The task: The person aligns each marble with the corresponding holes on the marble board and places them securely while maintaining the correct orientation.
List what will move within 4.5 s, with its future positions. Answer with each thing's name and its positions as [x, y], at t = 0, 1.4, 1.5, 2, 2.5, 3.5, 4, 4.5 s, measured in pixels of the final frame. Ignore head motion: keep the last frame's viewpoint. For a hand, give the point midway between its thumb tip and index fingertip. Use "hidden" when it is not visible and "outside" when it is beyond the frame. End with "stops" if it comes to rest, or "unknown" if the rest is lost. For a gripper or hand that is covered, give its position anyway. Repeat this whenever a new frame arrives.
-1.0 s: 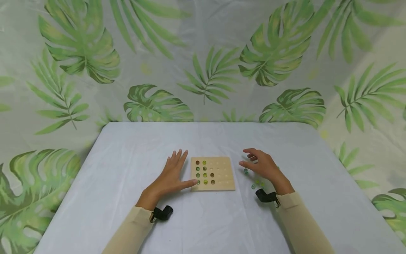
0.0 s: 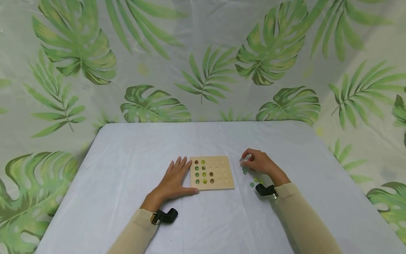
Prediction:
clear glass marble: [242, 160] [242, 161] [242, 161] [240, 159] [229, 156] [212, 158] stops
right hand: [244, 161] [244, 160] [244, 160] [242, 159] [231, 156] [214, 158] stops

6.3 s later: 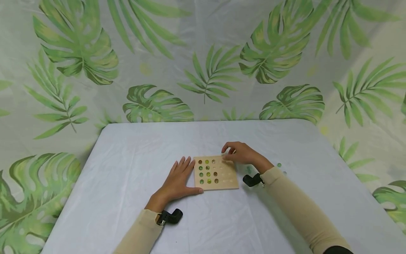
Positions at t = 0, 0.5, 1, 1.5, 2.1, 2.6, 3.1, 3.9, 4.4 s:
clear glass marble: [252, 153] [252, 153] [252, 153] [252, 153] [252, 153] [252, 153] [252, 154] [248, 153] [238, 153]
right hand: [225, 155] [237, 151] [246, 151] [252, 153] [253, 154] [254, 154] [254, 154] [250, 153] [240, 152]

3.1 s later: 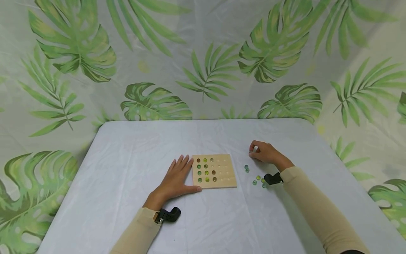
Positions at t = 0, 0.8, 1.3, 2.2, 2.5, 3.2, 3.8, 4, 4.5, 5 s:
clear glass marble: [250, 152] [246, 151] [237, 151] [222, 154] [220, 155] [219, 158] stops
right hand: [252, 153] [249, 152] [239, 151] [225, 153] [222, 156] stops

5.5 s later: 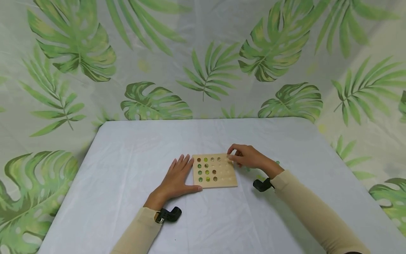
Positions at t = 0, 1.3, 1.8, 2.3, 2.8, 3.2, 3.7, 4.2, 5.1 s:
clear glass marble: [282, 171] [282, 171] [282, 171] [282, 171] [283, 170] [282, 170] [277, 167] [268, 164] [250, 161]
right hand: [231, 156] [263, 161] [274, 165] [282, 168] [284, 170] [284, 170] [278, 167] [270, 164] [252, 160]

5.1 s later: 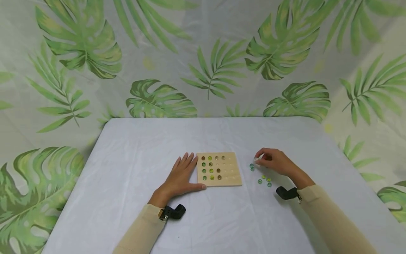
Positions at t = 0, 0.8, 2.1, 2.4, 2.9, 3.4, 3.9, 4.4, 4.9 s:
clear glass marble: [256, 160] [239, 160] [231, 157] stops
right hand: [257, 160] [242, 160] [233, 158] [233, 158] [232, 157] [233, 158] [233, 157] [236, 156] [243, 157]

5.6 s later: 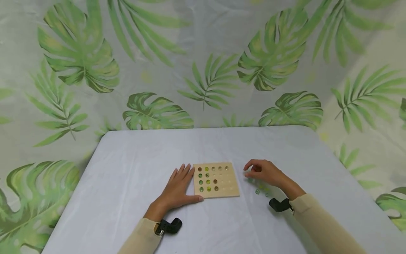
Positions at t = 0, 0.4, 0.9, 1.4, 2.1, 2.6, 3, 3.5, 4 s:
green glass marble: [248, 178] [248, 178] [248, 178] [249, 178] [249, 178] [248, 177] [243, 175] [232, 172] [220, 171]
right hand: [248, 173] [251, 176] [252, 178] [252, 178] [252, 178] [251, 177] [246, 175] [234, 173] [223, 172]

